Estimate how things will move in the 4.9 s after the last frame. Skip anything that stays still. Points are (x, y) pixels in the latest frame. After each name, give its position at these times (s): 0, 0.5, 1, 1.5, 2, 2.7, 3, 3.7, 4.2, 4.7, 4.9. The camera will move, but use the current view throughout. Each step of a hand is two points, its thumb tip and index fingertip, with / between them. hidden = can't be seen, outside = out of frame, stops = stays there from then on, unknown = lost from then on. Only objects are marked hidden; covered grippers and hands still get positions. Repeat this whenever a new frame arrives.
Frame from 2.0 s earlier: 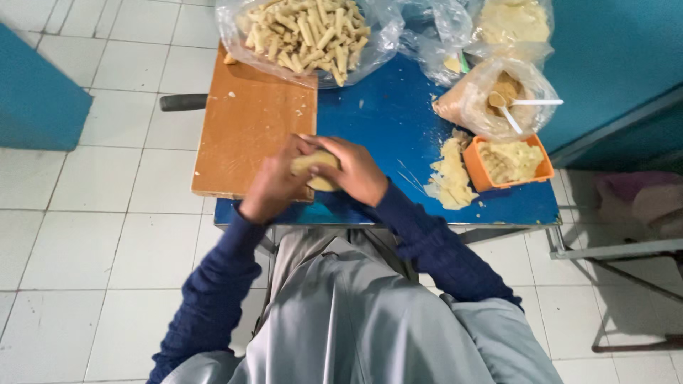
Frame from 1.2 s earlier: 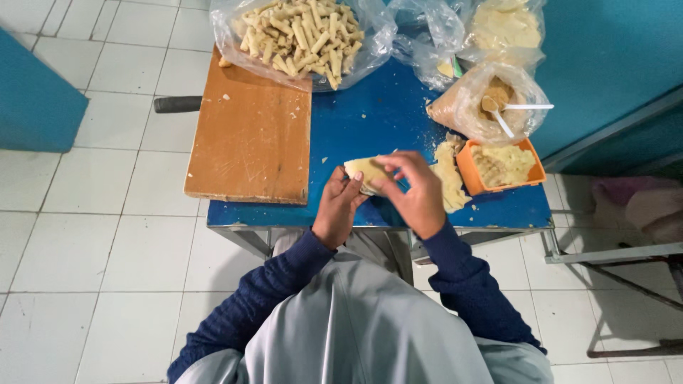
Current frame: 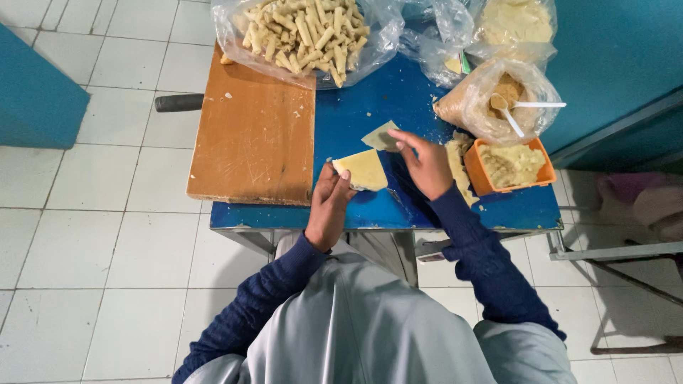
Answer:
thin triangular pastry wrapper: hidden hidden hidden (377, 175) (412, 106) (388, 140) stops
thin triangular pastry wrapper: hidden hidden hidden hidden hidden hidden (379, 171) (388, 150) stops
left hand: (345, 172)/(353, 159) (366, 182)/(360, 167) (363, 180)/(362, 173) (364, 181)/(366, 171) (355, 176)/(355, 172) (356, 177)/(354, 168) (359, 178)/(359, 175) (343, 173)/(347, 170) (340, 167)/(351, 172) (358, 180)/(358, 174) (357, 178)/(358, 176)
right hand: (393, 147)/(384, 132) (376, 176)/(376, 175) (378, 181)/(378, 178) (391, 179)/(388, 180) (413, 117)/(417, 113) (388, 159)/(386, 148) (384, 167)/(382, 166) (392, 161)/(393, 157) (366, 186)/(371, 170) (369, 184)/(373, 178) (367, 182)/(372, 175)

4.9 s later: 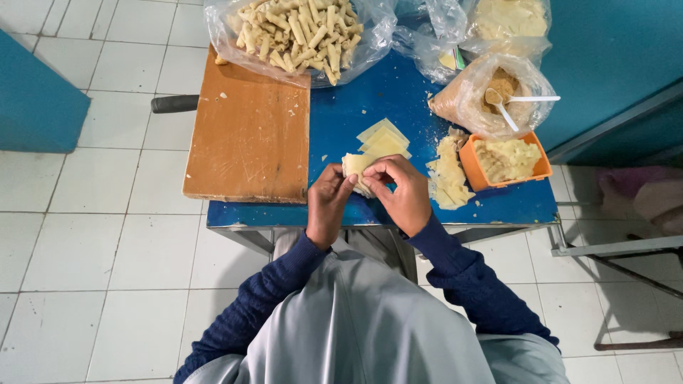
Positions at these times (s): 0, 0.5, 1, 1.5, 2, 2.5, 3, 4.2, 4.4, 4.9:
left hand: (354, 176)/(356, 174) (348, 174)/(348, 177) (341, 173)/(339, 176) (343, 172)/(343, 174) (363, 183)/(350, 170) (368, 192)/(349, 172) (368, 186)/(353, 174) (343, 176)/(341, 169) (342, 176)/(341, 167) (350, 179)/(348, 167)
right hand: (364, 179)/(369, 173) (397, 160)/(394, 158) (389, 159)/(389, 156) (380, 169)/(379, 160) (365, 172)/(369, 167) (365, 185)/(371, 176) (373, 180)/(373, 180) (396, 176)/(389, 168) (393, 182)/(384, 170) (362, 174)/(366, 172)

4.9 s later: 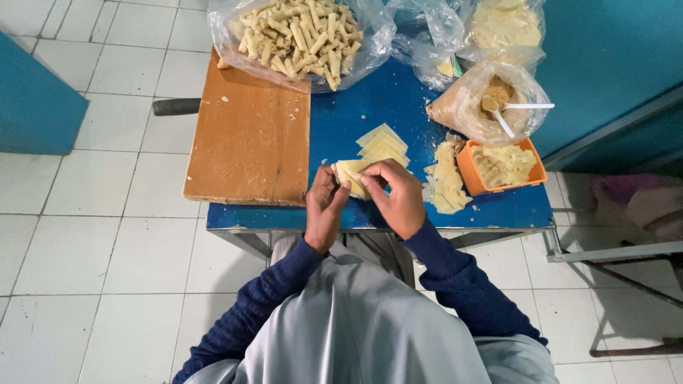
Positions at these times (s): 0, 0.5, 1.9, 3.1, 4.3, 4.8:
thin triangular pastry wrapper: hidden (372, 176) (381, 160) hidden hidden hidden
thin triangular pastry wrapper: hidden hidden (369, 183) (383, 174) (383, 164) hidden
left hand: (349, 183)/(347, 171) (352, 182)/(347, 176) (353, 181)/(349, 173) (335, 176)/(332, 168) (349, 182)/(350, 184) (332, 176)/(336, 181)
right hand: (360, 178)/(364, 176) (385, 174)/(383, 175) (383, 179)/(384, 178) (395, 196)/(390, 186) (365, 189)/(371, 184) (410, 175)/(410, 172)

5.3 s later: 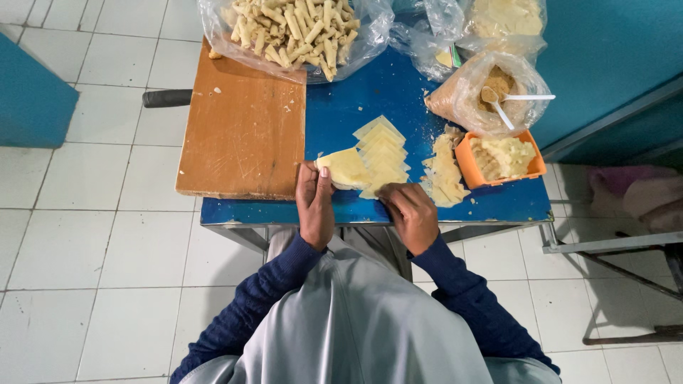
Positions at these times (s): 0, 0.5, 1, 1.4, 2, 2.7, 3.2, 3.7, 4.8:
stack of pale yellow pastry wrappers: (343, 169) (346, 168) (352, 178) (349, 180) (288, 153) (279, 154) stops
thin triangular pastry wrapper: hidden hidden hidden (370, 173) (381, 188) (386, 195) stops
left hand: (325, 168)/(329, 173) (332, 167)/(337, 173) (357, 181)/(348, 168) (349, 179)/(343, 168) (278, 156)/(267, 127) (372, 230)/(382, 199) (370, 229)/(379, 200) (369, 229)/(378, 199) (371, 222)/(372, 191)
right hand: (384, 197)/(382, 191) (352, 178)/(355, 166) (370, 178)/(365, 179) (388, 171)/(385, 169) (394, 205)/(386, 195) (462, 194)/(460, 201) (490, 191)/(510, 175) (482, 188)/(500, 177) (412, 196)/(386, 180)

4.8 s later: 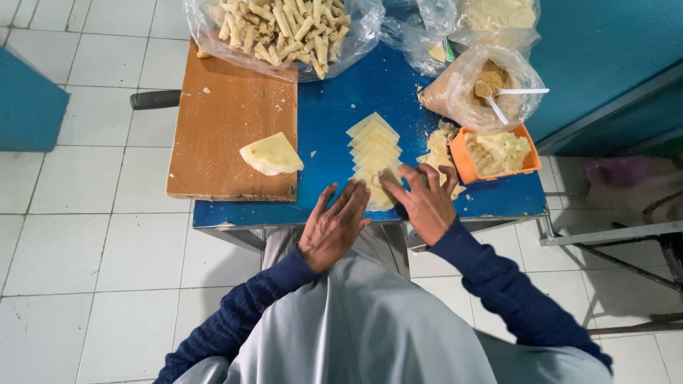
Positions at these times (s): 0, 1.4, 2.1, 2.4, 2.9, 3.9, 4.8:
left hand: (367, 220)/(367, 189) (377, 217)/(363, 195) (372, 192)/(365, 165) (369, 189)/(366, 165) (370, 188)/(364, 166) (377, 186)/(367, 160) (377, 185)/(367, 162)
right hand: (408, 193)/(382, 177) (417, 171)/(382, 146) (415, 158)/(396, 147) (409, 169)/(373, 153) (413, 149)/(374, 133) (415, 145)/(379, 129) (449, 145)/(429, 106)

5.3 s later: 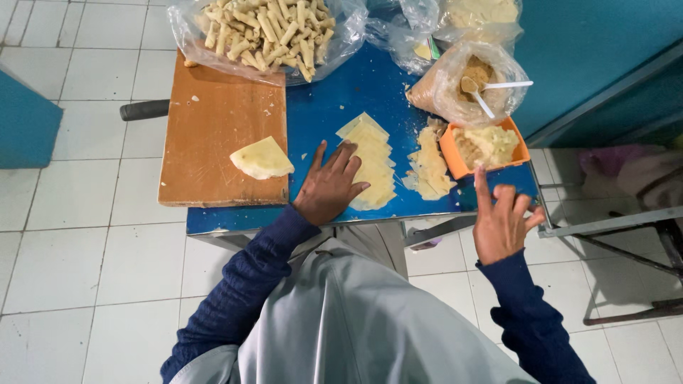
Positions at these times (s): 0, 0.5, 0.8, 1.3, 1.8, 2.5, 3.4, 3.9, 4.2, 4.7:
white plastic spoon: (504, 85) (504, 85) (504, 85) (504, 85) (504, 85) (504, 85) (504, 85) (498, 86) (484, 91) (480, 84)
left hand: (367, 185)/(356, 164) (368, 185)/(357, 162) (366, 185)/(356, 163) (367, 184)/(357, 163) (371, 185)/(356, 160) (363, 212)/(364, 191) (359, 203)/(345, 196) (357, 202)/(350, 198) (355, 203)/(355, 198) (355, 203)/(357, 193)
right hand: (488, 206)/(478, 170) (494, 192)/(492, 161) (498, 205)/(483, 188) (487, 204)/(489, 173) (382, 128)/(359, 115) (397, 197)/(377, 168) (395, 233)/(381, 194) (494, 95)/(498, 94) (489, 93)/(491, 87) (485, 82)/(481, 76)

